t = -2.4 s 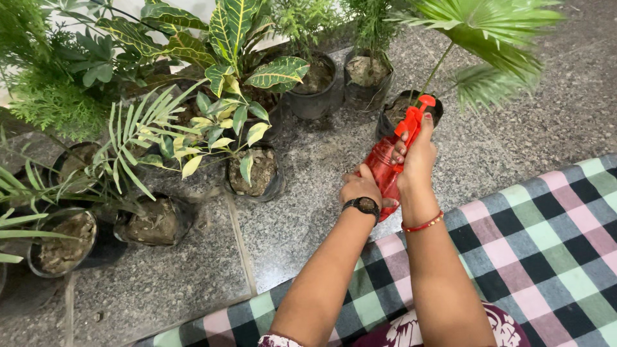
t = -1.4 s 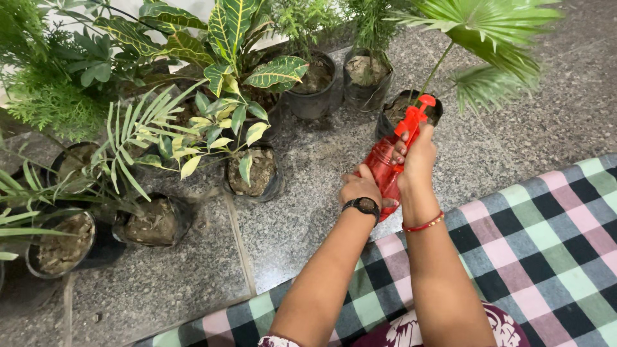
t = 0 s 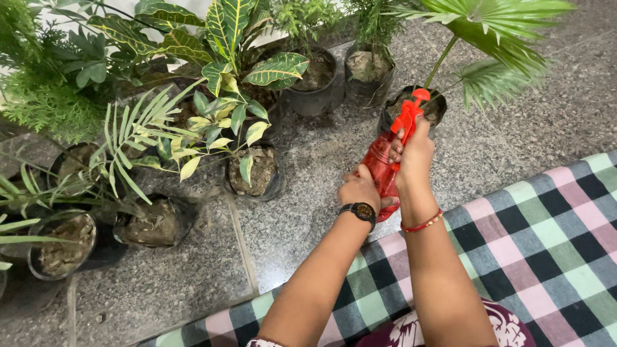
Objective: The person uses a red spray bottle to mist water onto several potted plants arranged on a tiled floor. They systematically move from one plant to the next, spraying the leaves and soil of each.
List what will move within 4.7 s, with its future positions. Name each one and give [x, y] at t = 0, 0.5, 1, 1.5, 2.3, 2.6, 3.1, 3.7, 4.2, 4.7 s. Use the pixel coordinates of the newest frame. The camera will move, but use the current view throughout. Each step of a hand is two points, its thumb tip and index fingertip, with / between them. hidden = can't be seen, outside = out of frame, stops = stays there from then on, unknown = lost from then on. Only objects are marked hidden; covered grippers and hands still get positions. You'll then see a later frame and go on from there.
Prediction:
red spray bottle: [386, 156] [391, 156] [399, 153] [384, 156] [266, 230] [260, 232] [264, 237] [267, 241] [270, 243] [266, 246]
left hand: [395, 204]/[352, 170] [396, 202]/[355, 165] [396, 202]/[363, 159] [394, 203]/[358, 173] [288, 269]/[250, 225] [284, 270]/[251, 230] [288, 270]/[252, 229] [299, 262]/[246, 223] [304, 265]/[249, 223] [302, 270]/[245, 224]
right hand: [422, 116]/[401, 131] [431, 114]/[408, 135] [450, 110]/[423, 131] [419, 112]/[399, 135] [274, 181]/[269, 205] [263, 181]/[260, 210] [265, 184]/[262, 211] [256, 191]/[256, 222] [256, 193]/[255, 223] [251, 194]/[252, 223]

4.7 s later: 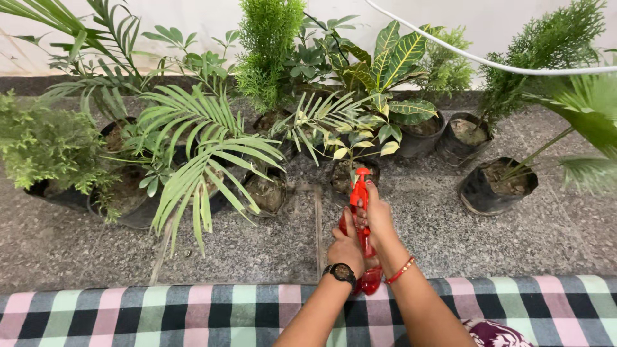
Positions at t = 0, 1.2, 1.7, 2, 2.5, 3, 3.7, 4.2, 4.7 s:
red spray bottle: [361, 229] [358, 221] [357, 220] [355, 221] [355, 221] [356, 221] [355, 224] [313, 244] [282, 236]
left hand: [379, 263]/[342, 209] [373, 250]/[341, 198] [354, 239]/[342, 201] [351, 237]/[339, 200] [353, 241]/[340, 200] [355, 241]/[340, 197] [355, 245]/[342, 202] [319, 267]/[293, 221] [273, 232]/[268, 219]
right hand: [370, 183]/[362, 206] [370, 174]/[362, 196] [369, 177]/[359, 200] [366, 185]/[355, 202] [368, 183]/[356, 201] [368, 183]/[358, 200] [371, 182]/[360, 203] [310, 201]/[311, 229] [277, 190]/[272, 214]

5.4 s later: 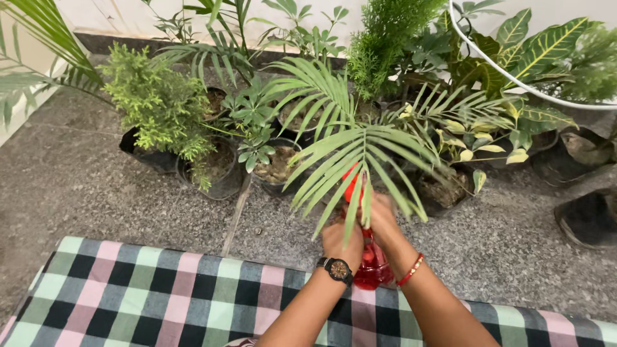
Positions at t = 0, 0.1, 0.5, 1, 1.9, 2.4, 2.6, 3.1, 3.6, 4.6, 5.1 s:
left hand: [352, 217]/[350, 216] [354, 218]/[351, 209] [350, 222]/[347, 218] [353, 218]/[341, 211] [356, 227]/[345, 206] [352, 217]/[351, 221] [358, 229]/[345, 209] [355, 223]/[348, 211] [355, 227]/[350, 218] [353, 212]/[336, 216] [354, 236]/[339, 210]
right hand: [361, 188]/[354, 197] [365, 189]/[354, 188] [358, 187]/[353, 201] [360, 190]/[352, 198] [369, 187]/[358, 206] [369, 187]/[360, 206] [368, 185]/[363, 211] [367, 183]/[360, 206] [361, 188]/[357, 202] [362, 186]/[356, 202] [354, 188]/[347, 200]

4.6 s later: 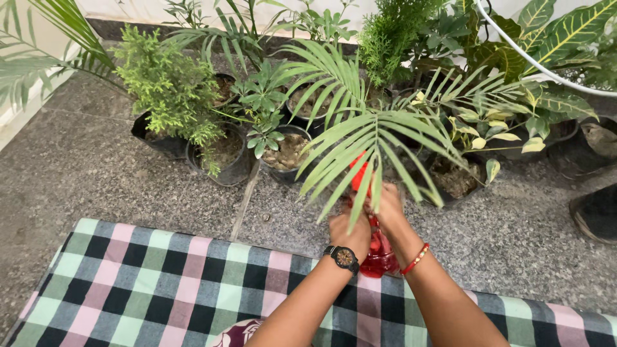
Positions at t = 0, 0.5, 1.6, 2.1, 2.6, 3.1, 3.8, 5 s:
red spray bottle: [373, 226] [364, 227] [279, 188] stops
left hand: [360, 203]/[343, 206] [361, 227]/[346, 200] [294, 203]/[264, 184] [287, 207]/[264, 181] [284, 203]/[262, 181] stops
right hand: [370, 176]/[364, 192] [361, 178]/[354, 190] [282, 144]/[277, 168] [281, 146]/[276, 168] [280, 145]/[275, 169] [281, 147]/[277, 170] stops

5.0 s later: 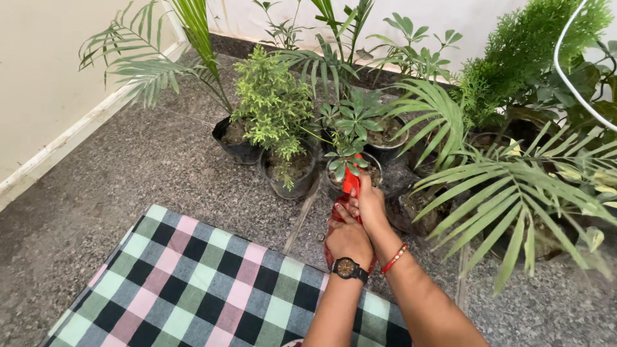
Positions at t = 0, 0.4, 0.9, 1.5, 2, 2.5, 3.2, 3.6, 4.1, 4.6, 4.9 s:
red spray bottle: [348, 211] [348, 211] [348, 211] [347, 212] [347, 212] [347, 210] [344, 211] [340, 211] [306, 205] stops
left hand: [355, 227]/[333, 204] [354, 226]/[332, 205] [355, 228]/[331, 206] [355, 228]/[330, 207] [355, 227]/[331, 206] [356, 226]/[331, 204] [355, 227]/[328, 206] [354, 233]/[328, 208] [330, 227]/[292, 207] [326, 225]/[292, 207] [333, 226]/[304, 204]
right hand: [363, 172]/[356, 195] [363, 172]/[356, 195] [362, 171]/[354, 195] [362, 173]/[354, 196] [364, 171]/[355, 196] [364, 171]/[354, 196] [359, 173]/[350, 198] [354, 171]/[348, 198] [304, 164]/[306, 191] [297, 164]/[301, 189] [296, 164]/[302, 191]

